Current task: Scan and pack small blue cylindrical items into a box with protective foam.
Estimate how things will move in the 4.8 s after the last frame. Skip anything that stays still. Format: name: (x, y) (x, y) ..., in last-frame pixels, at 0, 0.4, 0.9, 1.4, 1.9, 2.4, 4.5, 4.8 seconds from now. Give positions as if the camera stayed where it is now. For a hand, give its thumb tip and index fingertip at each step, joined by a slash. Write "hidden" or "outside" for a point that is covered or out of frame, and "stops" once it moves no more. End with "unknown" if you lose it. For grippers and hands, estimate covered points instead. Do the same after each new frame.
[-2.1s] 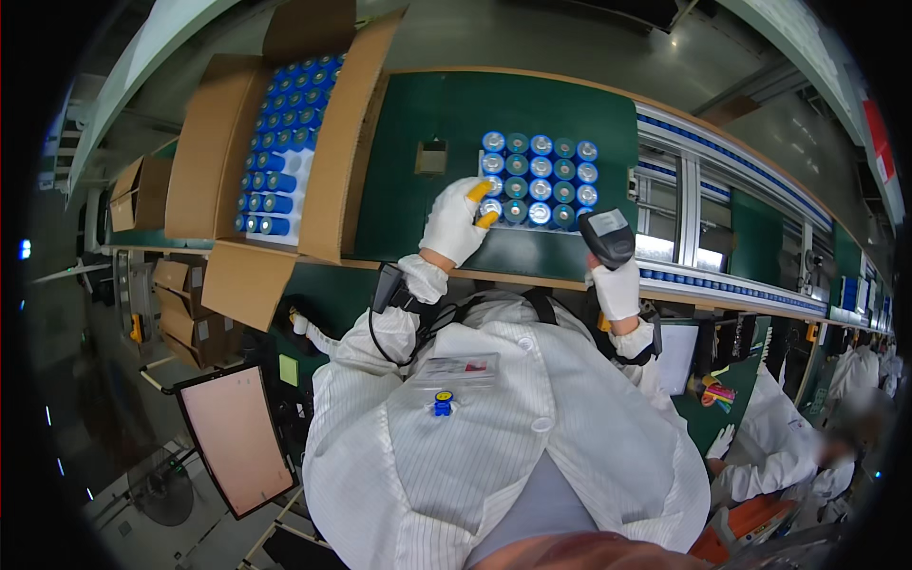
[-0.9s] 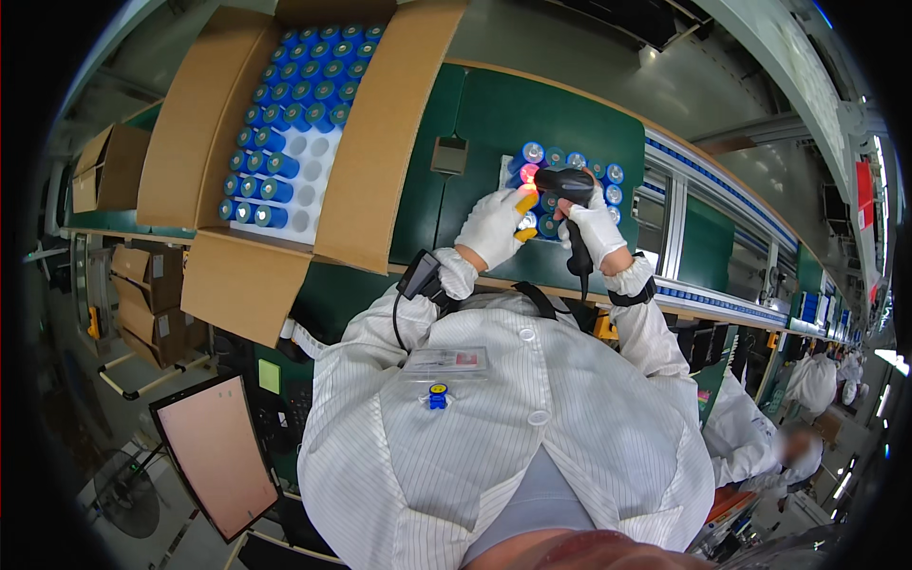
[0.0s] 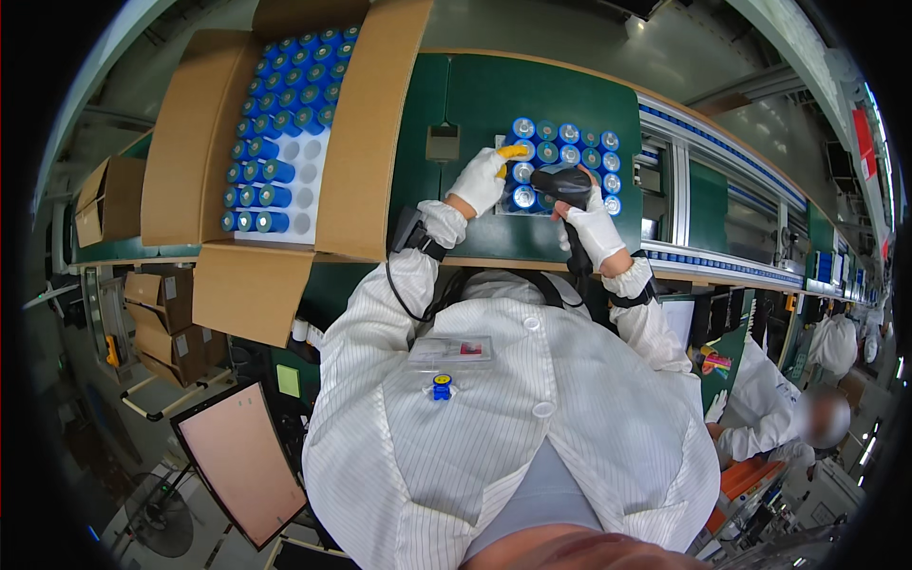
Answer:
black handheld barcode scanner: (566, 188) (553, 217) (613, 206) (628, 191) (608, 146) (602, 140) (598, 223) (654, 198)
left hand: (500, 175)/(512, 154) (502, 173)/(511, 153) (523, 215)/(501, 182) (521, 206)/(506, 186) (562, 203)/(561, 177) (563, 203)/(563, 179) (535, 175)/(543, 163) (576, 192)/(586, 171)
right hand: (559, 207)/(578, 169) (548, 241)/(566, 193) (599, 225)/(628, 188) (618, 206)/(641, 173) (603, 164)/(622, 130) (595, 157)/(612, 126) (594, 245)/(611, 201) (646, 210)/(671, 185)

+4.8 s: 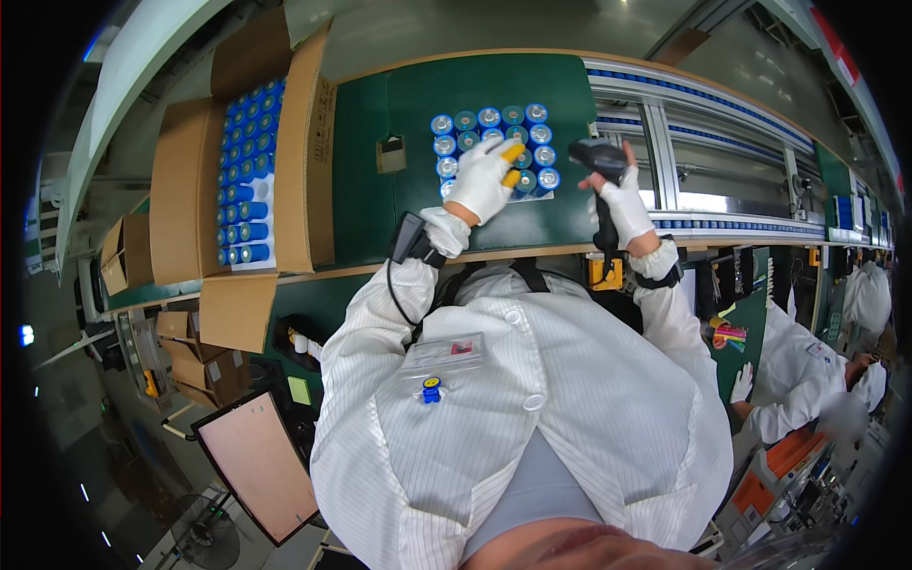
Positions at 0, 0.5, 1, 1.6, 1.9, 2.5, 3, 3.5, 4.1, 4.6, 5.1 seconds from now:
black handheld barcode scanner: (601, 161) (581, 107) (575, 118) (581, 141) (586, 152) (589, 168) (582, 181) (567, 200) (405, 259) (382, 207) (363, 176)
left hand: (514, 173)/(521, 150) (543, 187)/(545, 155) (543, 191)/(545, 157) (541, 175)/(544, 147) (525, 159)/(528, 143) (537, 146)/(543, 131) (527, 142)/(531, 123) (496, 208)/(501, 185) (417, 355)/(412, 344) (413, 394)/(403, 392) (424, 439)/(412, 451)
right hand: (592, 176)/(622, 143) (575, 118)/(603, 89) (572, 127)/(593, 98) (580, 152)/(598, 122) (582, 163)/(600, 131) (590, 177)/(601, 138) (585, 193)/(595, 151) (563, 215)/(571, 194) (426, 272)/(416, 250) (391, 226)/(387, 189) (367, 188)/(366, 156)

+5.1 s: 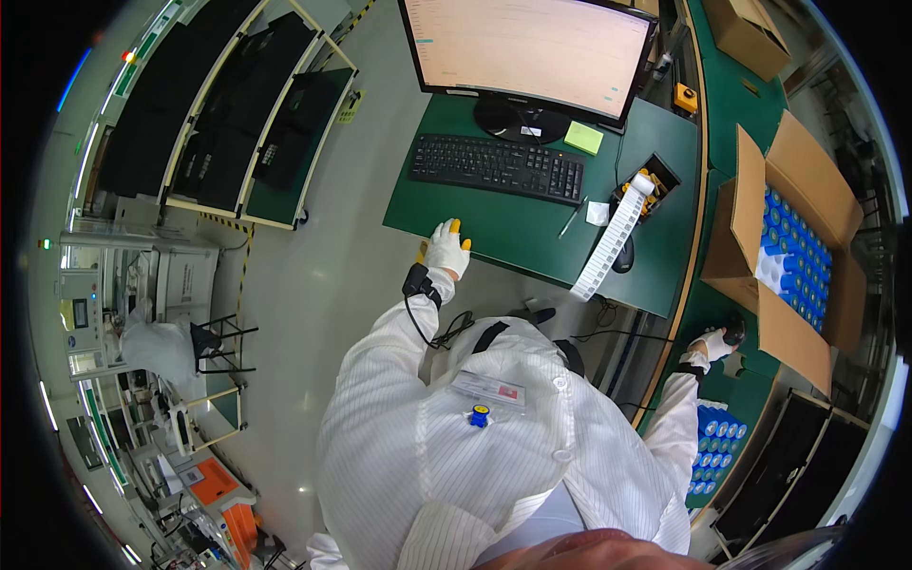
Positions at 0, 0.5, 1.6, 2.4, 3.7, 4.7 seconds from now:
left hand: (465, 244)/(455, 222) (447, 216)/(431, 199) (442, 206)/(425, 198) stops
right hand: (721, 325)/(739, 337) (679, 302)/(689, 293) (614, 261)/(617, 240) stops

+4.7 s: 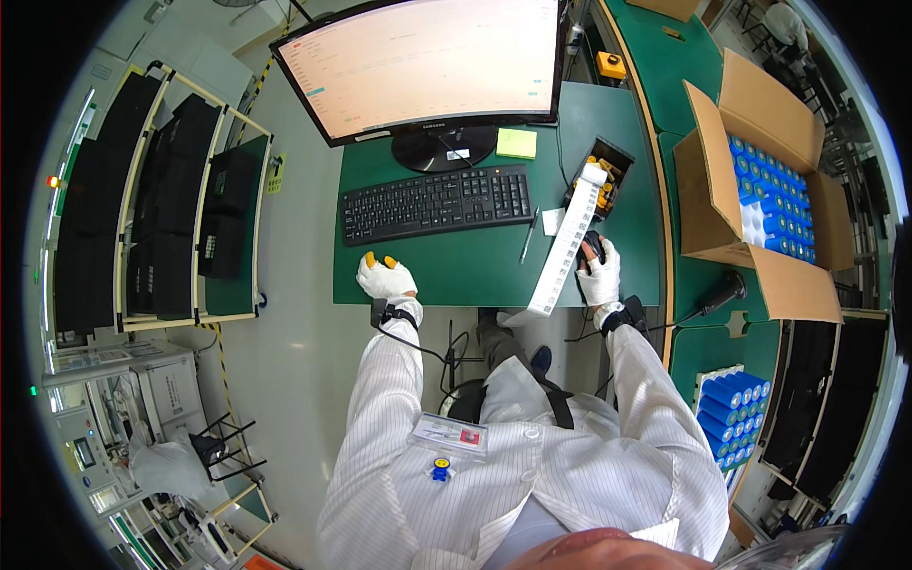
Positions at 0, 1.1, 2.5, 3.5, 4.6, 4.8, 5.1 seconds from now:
left hand: (385, 260)/(368, 256) (379, 243)/(349, 235) (401, 236)/(370, 224) (398, 241)/(370, 229) (402, 242)/(374, 229) (395, 240)/(367, 229) (394, 240)/(366, 228)

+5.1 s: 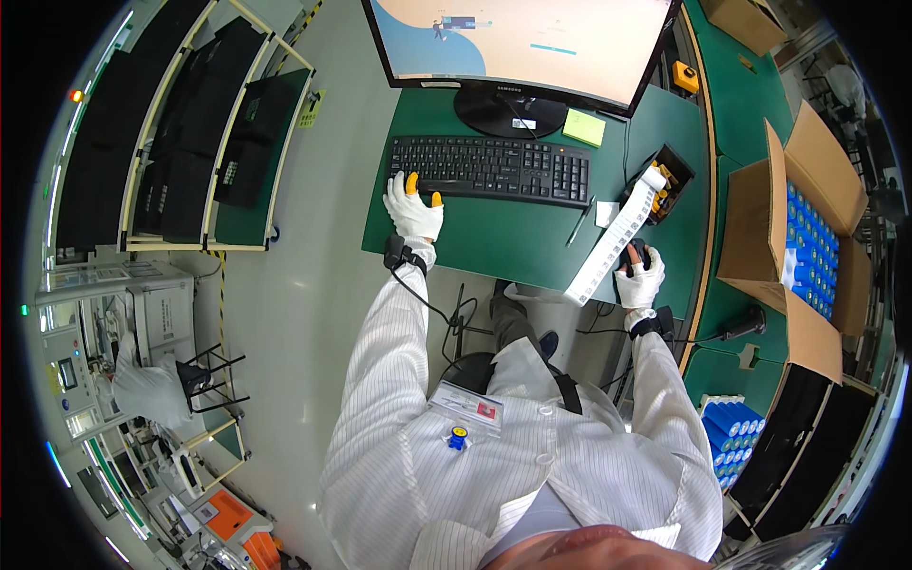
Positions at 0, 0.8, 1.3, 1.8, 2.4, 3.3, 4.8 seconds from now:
left hand: (437, 196)/(410, 179) (450, 202)/(421, 185) (430, 195)/(405, 182) (419, 192)/(393, 181) stops

